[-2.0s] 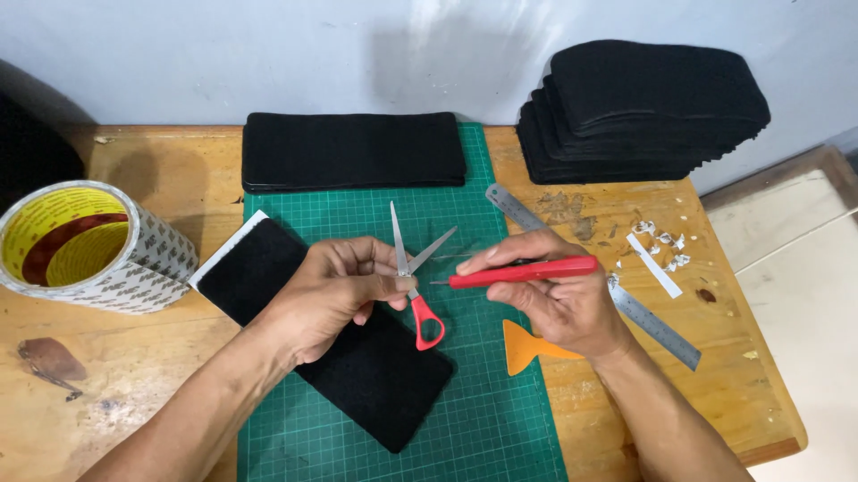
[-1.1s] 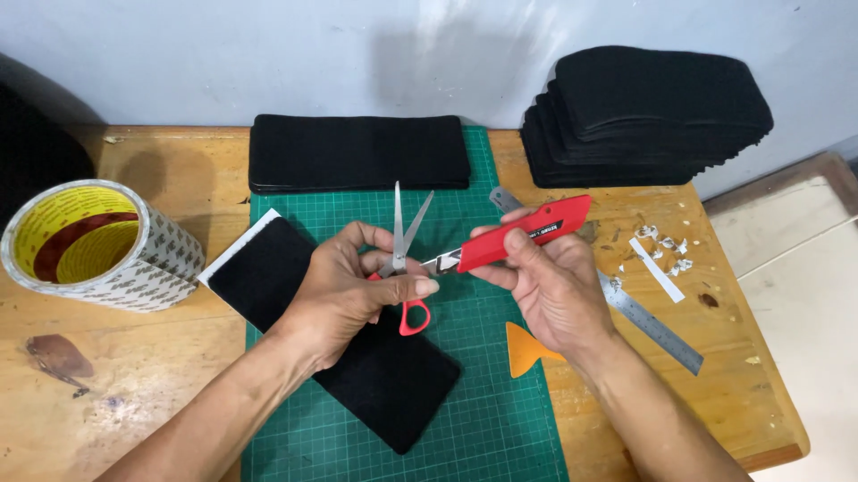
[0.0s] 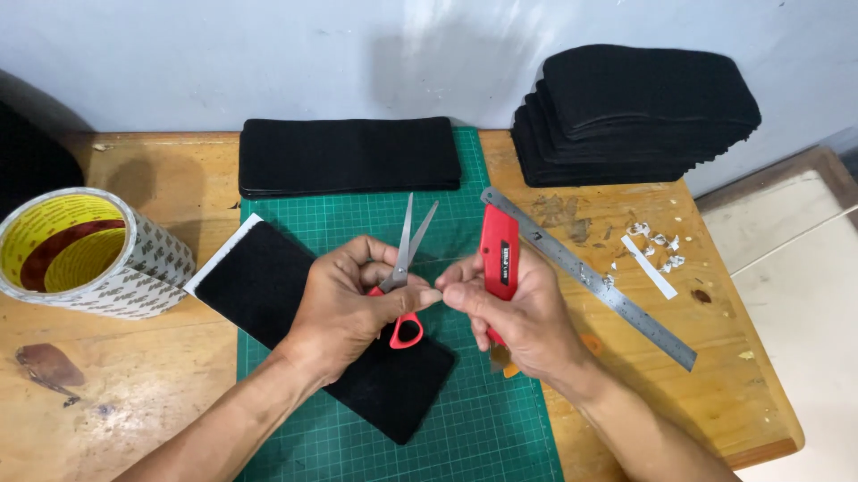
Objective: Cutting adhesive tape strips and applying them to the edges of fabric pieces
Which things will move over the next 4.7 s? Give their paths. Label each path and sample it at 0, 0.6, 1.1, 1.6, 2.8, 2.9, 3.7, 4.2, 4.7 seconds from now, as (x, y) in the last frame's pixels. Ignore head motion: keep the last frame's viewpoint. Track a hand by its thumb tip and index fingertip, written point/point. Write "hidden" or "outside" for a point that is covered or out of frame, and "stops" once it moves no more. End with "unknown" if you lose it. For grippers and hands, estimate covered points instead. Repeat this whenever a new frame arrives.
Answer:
red utility knife: (500, 268) (553, 240) (527, 242) (566, 233) (529, 232) (523, 235) (522, 238) (525, 233) (524, 231)
left hand: (432, 294)/(411, 271) (425, 289)/(425, 274) (431, 289)/(425, 282) (433, 292)/(426, 289) (423, 289)/(422, 276) (423, 287)/(424, 274) (420, 292)/(418, 279) stops
right hand: (444, 288)/(461, 270) (592, 201)/(547, 207) (502, 245)/(516, 226) (537, 225)/(555, 209) (519, 228)/(524, 212) stops

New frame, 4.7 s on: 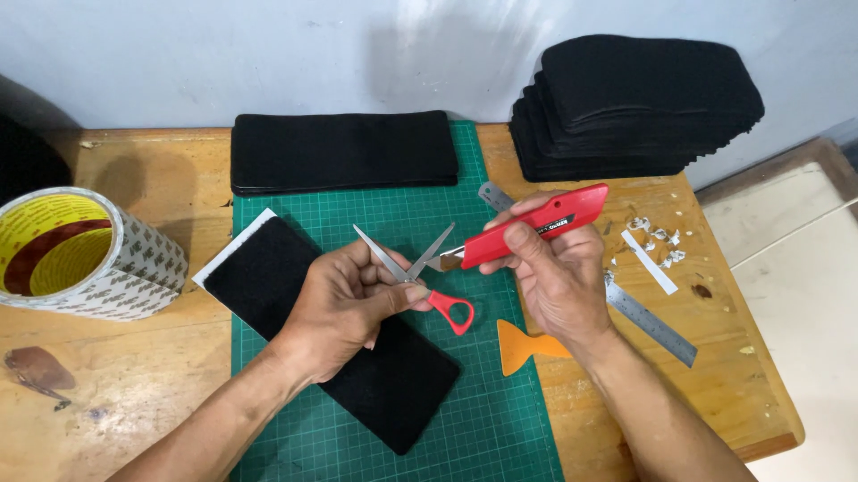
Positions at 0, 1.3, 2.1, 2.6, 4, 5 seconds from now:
red utility knife: (521, 229) (523, 228) (515, 234) (558, 225) (530, 245) (533, 245)
right hand: (513, 228)/(515, 211) (514, 224)/(515, 208) (506, 230)/(505, 214) (545, 219)/(550, 206) (511, 244)/(523, 226) (512, 244)/(524, 226)

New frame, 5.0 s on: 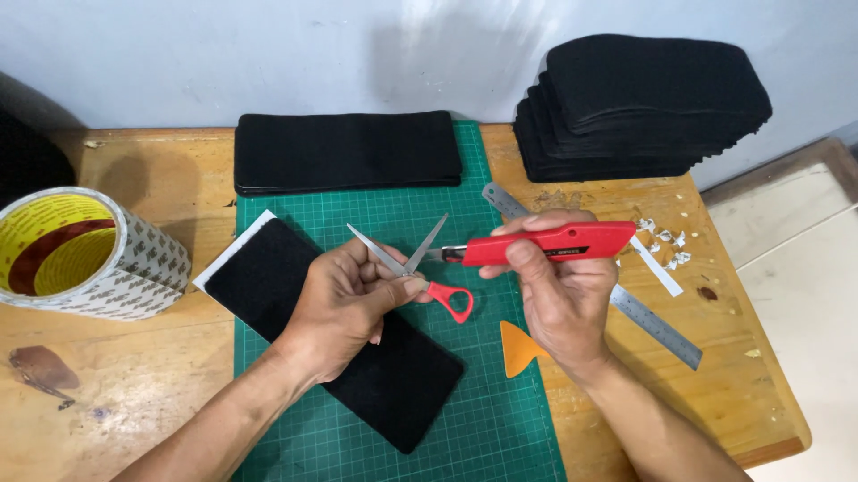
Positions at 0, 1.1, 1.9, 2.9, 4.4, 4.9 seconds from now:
red-handled scissors: (406, 273) (406, 274) (406, 273) (403, 288) stops
red utility knife: (538, 246) (529, 246) (516, 251) (541, 224) (508, 244) (559, 212)
black fabric piece with white taped edge: (331, 332) (331, 332) (331, 332) (313, 331) stops
left hand: (422, 285)/(408, 270) (422, 285)/(410, 269) (421, 284)/(409, 268) (393, 288)/(339, 227) (426, 284)/(403, 235) (409, 320)/(407, 292)
right hand: (516, 246)/(528, 228) (505, 246)/(522, 229) (494, 257)/(510, 236) (543, 209)/(539, 197) (503, 237)/(499, 221) (561, 196)/(560, 192)

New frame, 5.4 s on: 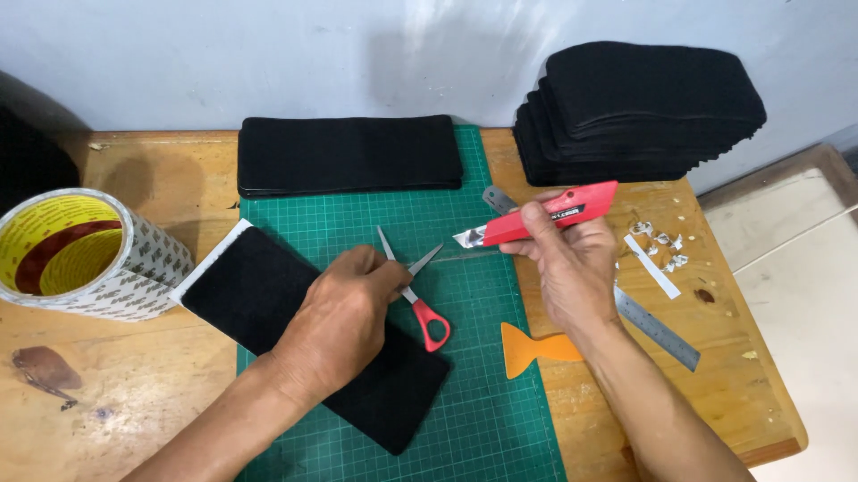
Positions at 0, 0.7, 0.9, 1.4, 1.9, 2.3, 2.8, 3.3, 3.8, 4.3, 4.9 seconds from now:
red utility knife: (539, 218) (524, 221) (526, 221) (519, 223) (521, 223) (522, 222) (522, 223) (522, 223) (518, 224) stops
right hand: (529, 206)/(534, 200) (509, 207)/(516, 198) (514, 203)/(517, 200) (509, 204)/(512, 203) (513, 207)/(518, 205) (514, 208)/(520, 205) (516, 210)/(519, 205) (515, 210)/(520, 205) (511, 212)/(515, 206) (506, 206)/(511, 202) (503, 202)/(511, 201)

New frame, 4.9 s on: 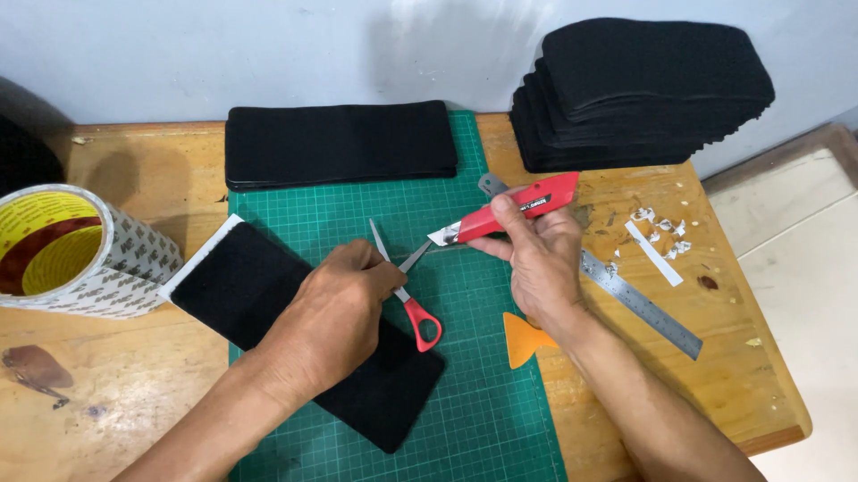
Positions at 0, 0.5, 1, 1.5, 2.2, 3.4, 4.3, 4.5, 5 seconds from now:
red-handled scissors: (394, 277) (395, 276) (377, 229) (377, 242) (374, 241) (369, 240) stops
red utility knife: (507, 212) (517, 211) (557, 200) (549, 204) (556, 203) (527, 208) (499, 216) stops
left hand: (375, 289)/(393, 299) (383, 295)/(393, 287) (369, 238)/(374, 232) (374, 249)/(374, 222) (376, 226)/(374, 206) (371, 237)/(354, 232) (359, 233)/(331, 218) stops
right hand: (497, 191)/(506, 190) (503, 192)/(514, 186) (559, 183)/(571, 179) (550, 189)/(555, 185) (563, 187)/(564, 183) (514, 194)/(522, 192) (472, 209)/(493, 200) stops

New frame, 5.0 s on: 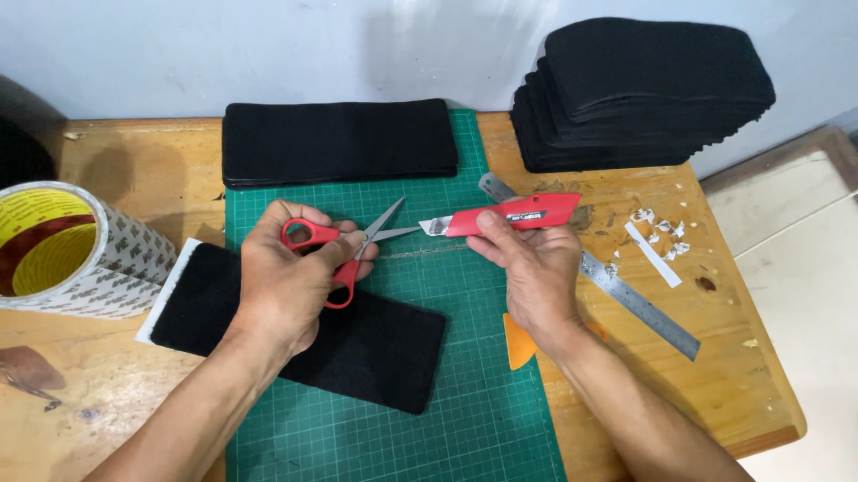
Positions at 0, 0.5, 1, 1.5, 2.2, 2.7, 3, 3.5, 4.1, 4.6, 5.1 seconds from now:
red-handled scissors: (366, 240) (378, 245) (405, 275) (411, 273) (408, 276) (406, 283) (409, 328) (406, 306) (404, 304) (402, 304) (399, 278)
red utility knife: (503, 217) (567, 193) (529, 207) (556, 195) (559, 190) (555, 193) (524, 224) (525, 235) (522, 234) (559, 205) (604, 179)
left hand: (360, 232)/(330, 220) (386, 249)/(365, 227) (414, 307)/(403, 315) (408, 289)/(404, 299) (389, 293)/(394, 282) (395, 301)/(394, 286) (409, 340)/(412, 325) (400, 310)/(403, 301) (400, 308)/(404, 294) (399, 307)/(403, 293) (391, 297)/(403, 280)
right hand: (478, 211)/(498, 205) (556, 185)/(569, 177) (515, 200)/(518, 202) (546, 187)/(547, 190) (565, 184)/(558, 184) (559, 183)/(553, 179) (524, 220)/(522, 196) (523, 238)/(530, 204) (514, 244)/(525, 211) (557, 207)/(570, 180) (602, 178)/(616, 162)

